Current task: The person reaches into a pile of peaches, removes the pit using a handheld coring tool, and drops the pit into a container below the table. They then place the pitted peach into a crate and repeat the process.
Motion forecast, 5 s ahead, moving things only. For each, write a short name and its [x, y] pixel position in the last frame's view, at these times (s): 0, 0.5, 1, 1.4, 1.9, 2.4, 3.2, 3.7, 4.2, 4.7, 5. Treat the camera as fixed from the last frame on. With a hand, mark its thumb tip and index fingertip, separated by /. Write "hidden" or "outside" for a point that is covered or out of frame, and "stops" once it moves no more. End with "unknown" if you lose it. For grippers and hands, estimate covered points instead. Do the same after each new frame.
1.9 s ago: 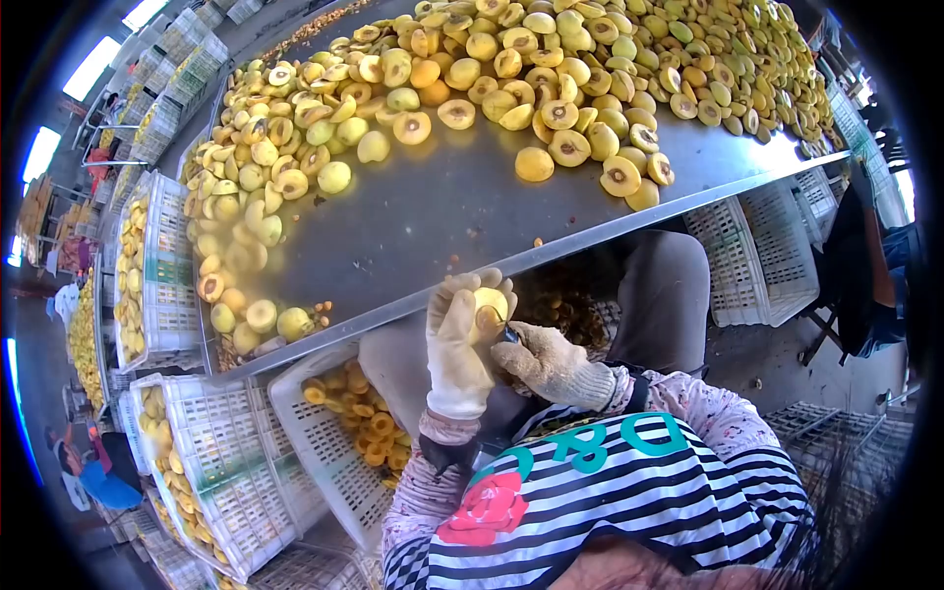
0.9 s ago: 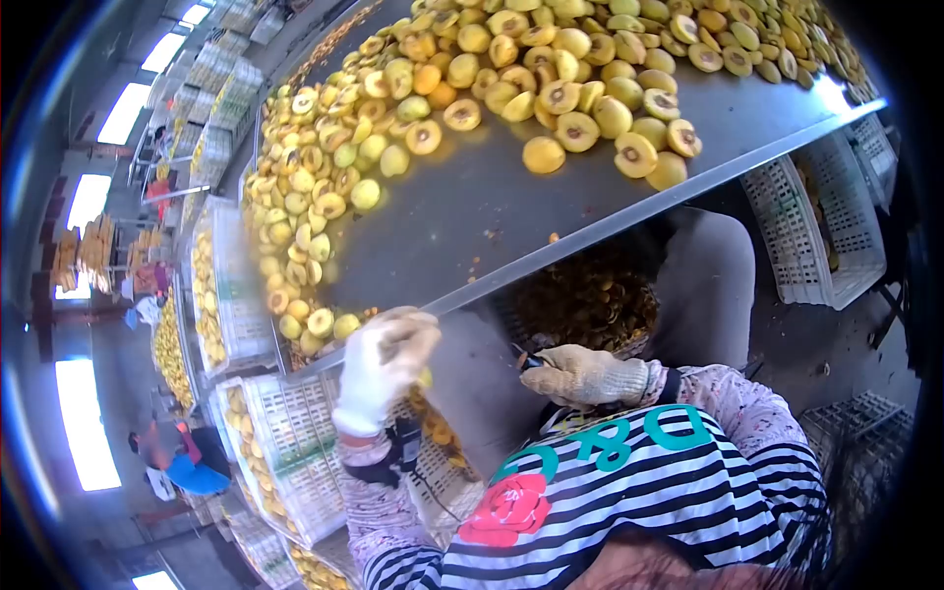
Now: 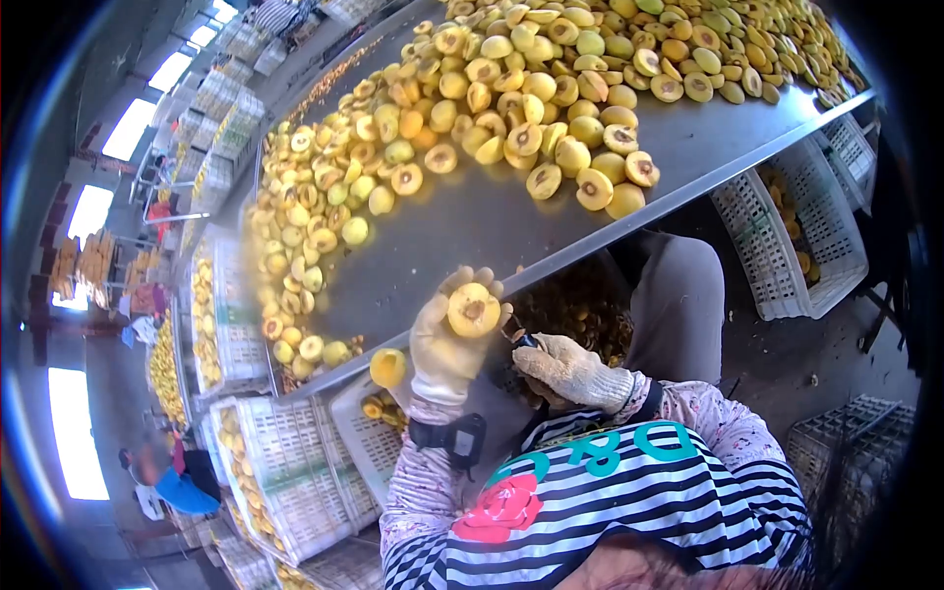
metal loop coring tool: [518, 333] [486, 351] [467, 369] [469, 375] [480, 369] [500, 352] [596, 264] [530, 309] [475, 356] [469, 357] [478, 359]
yellow peach half: [388, 367] [388, 367] [388, 367] [388, 367] [388, 367] [378, 401] hidden hidden hidden hidden hidden
orange-yellow peach half: [474, 310] [461, 336] [445, 351] [441, 354] [437, 346] hidden hidden hidden hidden hidden hidden
yellow peach half: [544, 181] [544, 181] [544, 181] [544, 181] [544, 181] [544, 181] [564, 218] [500, 300] [455, 341] [447, 332] [456, 331]
left hand: [442, 297]/[464, 274] [428, 317]/[455, 313] [421, 337]/[446, 335] [416, 332]/[450, 317] [408, 319]/[435, 303] [348, 410]/[343, 403] [577, 223]/[569, 195] [498, 302]/[498, 265] [407, 337]/[435, 317] [409, 328]/[431, 299] [428, 326]/[439, 293]
right hand: [518, 354]/[526, 376] [466, 367]/[480, 376] [450, 381]/[468, 394] [459, 392]/[481, 414] [485, 381]/[508, 405] [502, 371]/[524, 391] [586, 284]/[585, 304] [515, 329]/[520, 343] [459, 375]/[475, 367] [451, 375]/[455, 373] [462, 380]/[463, 380]

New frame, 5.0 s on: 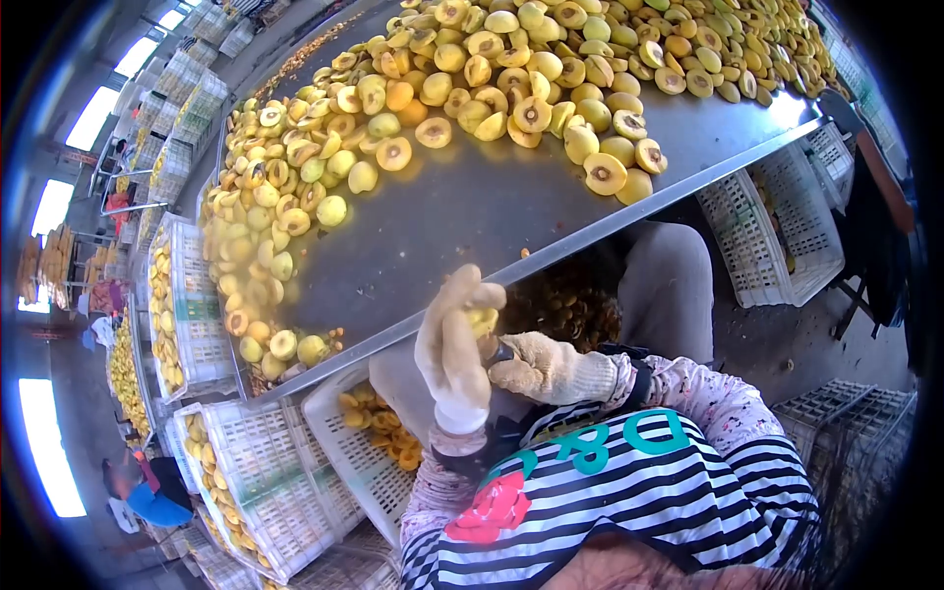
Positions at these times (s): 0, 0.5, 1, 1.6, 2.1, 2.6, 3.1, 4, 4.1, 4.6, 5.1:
metal loop coring tool: [501, 351] [509, 359] [491, 377] [603, 262] [616, 253] [516, 324] [486, 344] [505, 360] [494, 361] [479, 380] [516, 316]
yellow peach half: [605, 174] [605, 174] [605, 174] [605, 174] [557, 213] [492, 304] [469, 321] [495, 342] [499, 344] [471, 338] [333, 333]
left hand: [457, 315]/[468, 276] [474, 318]/[479, 283] [452, 291]/[470, 274] [546, 200]/[555, 179] [571, 215]/[552, 187] [463, 287]/[485, 275] [426, 301]/[458, 289] [510, 334]/[531, 314] [492, 330]/[514, 309] [441, 300]/[463, 283] [362, 297]/[359, 276]
right hand: [489, 377]/[481, 376] [502, 367]/[524, 396] [513, 376]/[529, 411] [592, 281]/[587, 309] [610, 275]/[608, 302] [504, 342]/[508, 358] [466, 362]/[474, 370] [490, 377]/[503, 388] [492, 371]/[512, 398] [498, 361]/[519, 411] [517, 337]/[530, 364]

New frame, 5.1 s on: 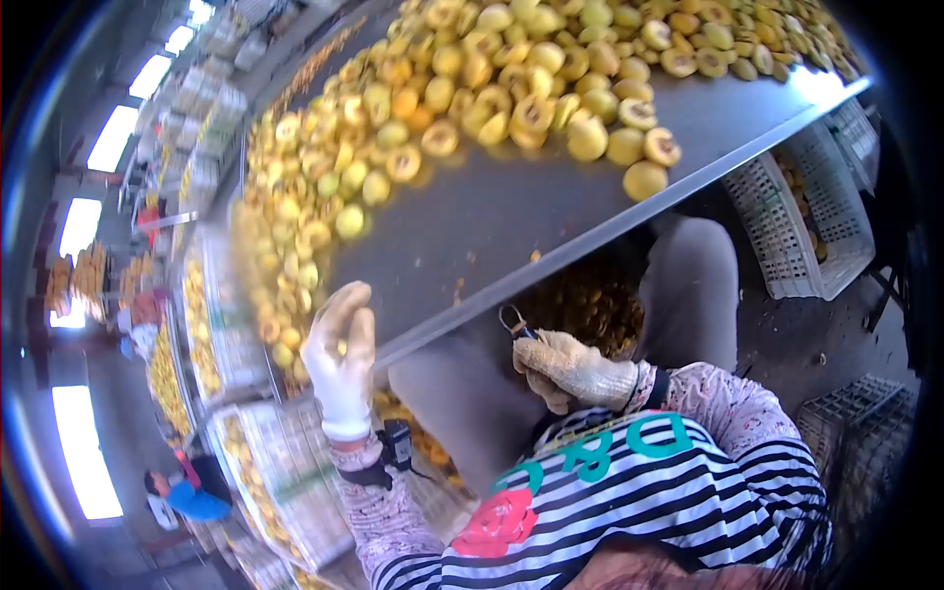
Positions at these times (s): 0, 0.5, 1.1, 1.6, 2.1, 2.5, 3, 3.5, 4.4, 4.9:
metal loop coring tool: [518, 326] [649, 246] [626, 263] [543, 322] [494, 345] [485, 360] [509, 360] [488, 373] [526, 334] [511, 343]
yellow peach half: hidden hidden hidden [465, 296] [454, 356] [457, 350] [485, 345] [461, 347] hidden hidden
yellow peach half: hidden hidden hidden hidden [390, 323] [390, 323] [390, 323] [390, 323] [416, 300] [483, 328]
yellow peach half with dark pit: hidden hidden [515, 215] [502, 244] stops
left hand: [366, 315]/[361, 295] [555, 70]/[536, 48] [526, 158]/[520, 112] [446, 278]/[466, 257] [423, 332]/[445, 330] [424, 329]/[447, 323] [474, 312]/[495, 307] [440, 324]/[462, 307] [424, 300]/[410, 276] [437, 309]/[477, 294]
right hand: [518, 347]/[533, 373] [640, 272]/[641, 289] [624, 291]/[622, 313] [549, 355]/[535, 350] [493, 369]/[505, 389] [470, 381]/[484, 382] [491, 380]/[505, 382] [503, 358]/[521, 403] [532, 363]/[542, 386] [496, 366]/[510, 376]

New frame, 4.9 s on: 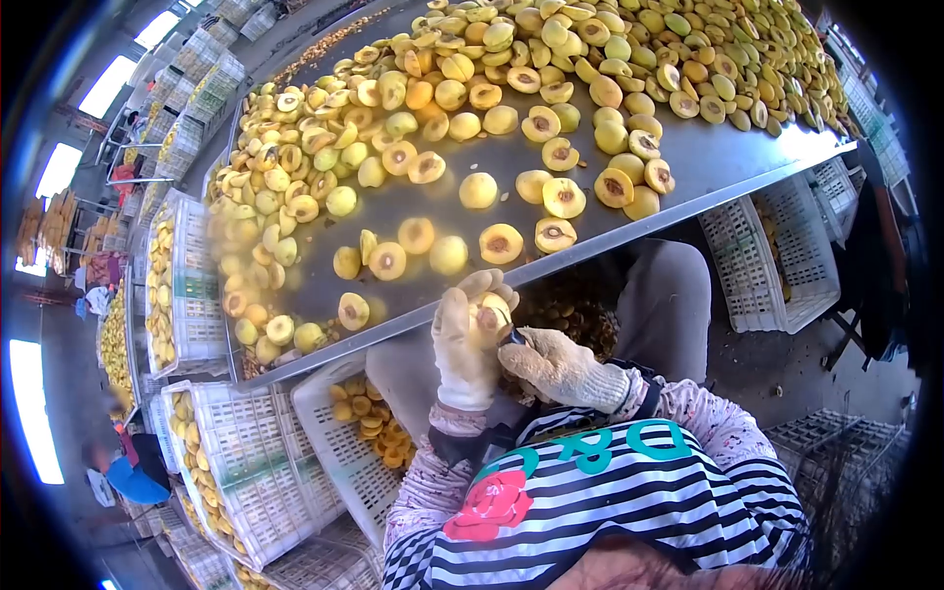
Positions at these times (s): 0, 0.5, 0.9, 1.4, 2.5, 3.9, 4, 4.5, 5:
metal loop coring tool: [512, 333] [500, 359] [502, 362] [501, 352] [470, 370] [510, 346] [512, 341] [471, 349] [476, 336]
yellow peach half: [491, 313] [481, 339] [485, 332] [483, 324] [460, 343] hidden hidden hidden hidden
yellow peach half: [352, 310] [352, 310] [352, 310] [352, 310] [352, 310] [353, 313] [364, 305] [448, 339] [458, 315]
left hand: [448, 288]/[485, 281] [451, 314]/[482, 318] [467, 317]/[485, 296] [466, 313]/[457, 271] [467, 329]/[495, 308] [345, 314]/[329, 305] [369, 307]/[350, 294] [421, 317]/[426, 314] [430, 285]/[449, 272]
right hand: [498, 354]/[505, 369] [481, 379]/[491, 378] [485, 379]/[481, 378] [499, 361]/[524, 392] [479, 360]/[496, 406] [515, 372]/[521, 386] [515, 369]/[512, 378] [461, 361]/[473, 380] [461, 353]/[466, 363]

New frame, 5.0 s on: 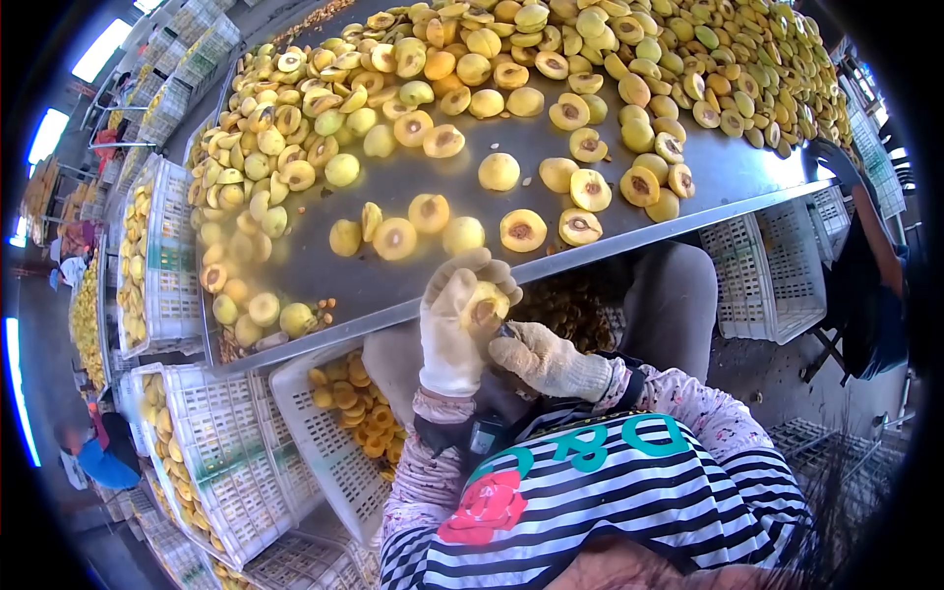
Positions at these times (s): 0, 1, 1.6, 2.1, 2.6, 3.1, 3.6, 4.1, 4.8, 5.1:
metal loop coring tool: [501, 329] [532, 317] [556, 332] [511, 344] [511, 353] [510, 372] [572, 367] [551, 313] [520, 331] [494, 347]
yellow peach half: [395, 239] [395, 239] [472, 284] [497, 324] [501, 325] [515, 340] [528, 312] [418, 371] hidden hidden
yellow peach half: [370, 221] [370, 221] [370, 221] [370, 221] [370, 221] [370, 221] [370, 221] [370, 221] [443, 276] [479, 335]
left hand: [462, 271]/[482, 258] [389, 349]/[383, 345] [482, 267]/[483, 256] [453, 292]/[496, 294] [474, 309]/[491, 270] [498, 306]/[519, 271] [509, 265]/[528, 243] [439, 382]/[411, 336] [454, 266]/[456, 257] [456, 306]/[485, 316]
right hand: [488, 347]/[485, 358] [547, 318]/[551, 367] [563, 355]/[566, 379] [499, 363]/[499, 360] [498, 373]/[495, 379] [519, 378]/[533, 414] [595, 352]/[605, 405] [560, 325]/[559, 369] [521, 361]/[527, 377] [486, 368]/[491, 374]

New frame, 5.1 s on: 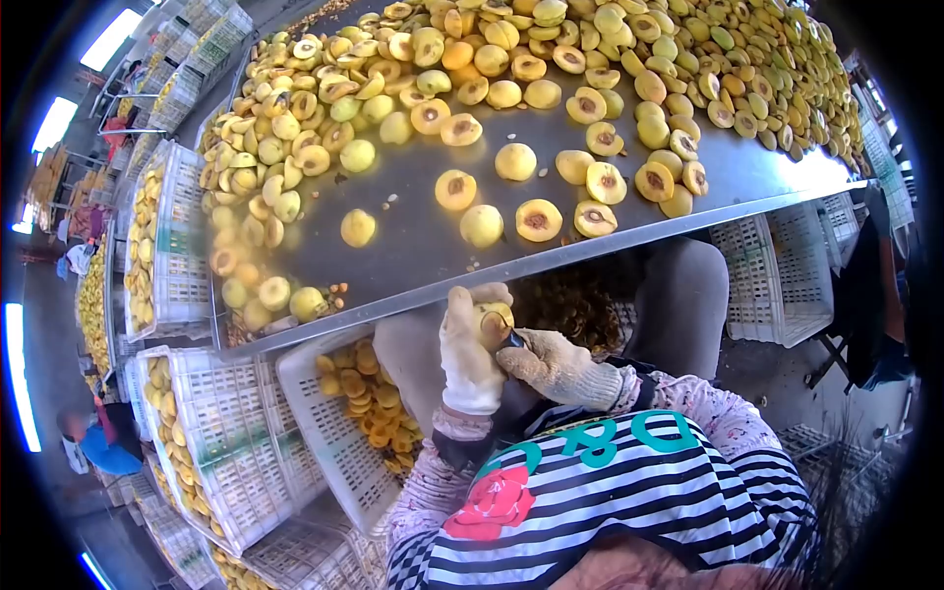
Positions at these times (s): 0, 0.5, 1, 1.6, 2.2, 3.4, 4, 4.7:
metal loop coring tool: [507, 335] [540, 338] [576, 323] [564, 320] [511, 332] [556, 308] [566, 310] [506, 342]
yellow peach half: [494, 320] [540, 305] [510, 316] hidden hidden hidden hidden hidden
yellow peach half: [357, 227] [357, 227] [357, 227] [370, 224] [492, 312] [369, 353] hidden hidden
greenish-yellow peach half: [481, 226] [481, 226] [481, 226] [481, 226] [481, 226] [481, 226] [508, 272] [501, 319]
left hand: [472, 292]/[500, 302] [524, 272]/[540, 245] [497, 271]/[513, 257] [381, 245]/[378, 214] [459, 305]/[491, 278] [393, 327]/[394, 310] [502, 243]/[521, 238] [484, 285]/[506, 268]
right hand: [499, 355]/[503, 362] [528, 358]/[521, 366] [595, 315]/[606, 368] [569, 338]/[569, 379] [496, 350]/[499, 367] [562, 315]/[567, 359] [569, 333]/[568, 365] [500, 352]/[513, 383]

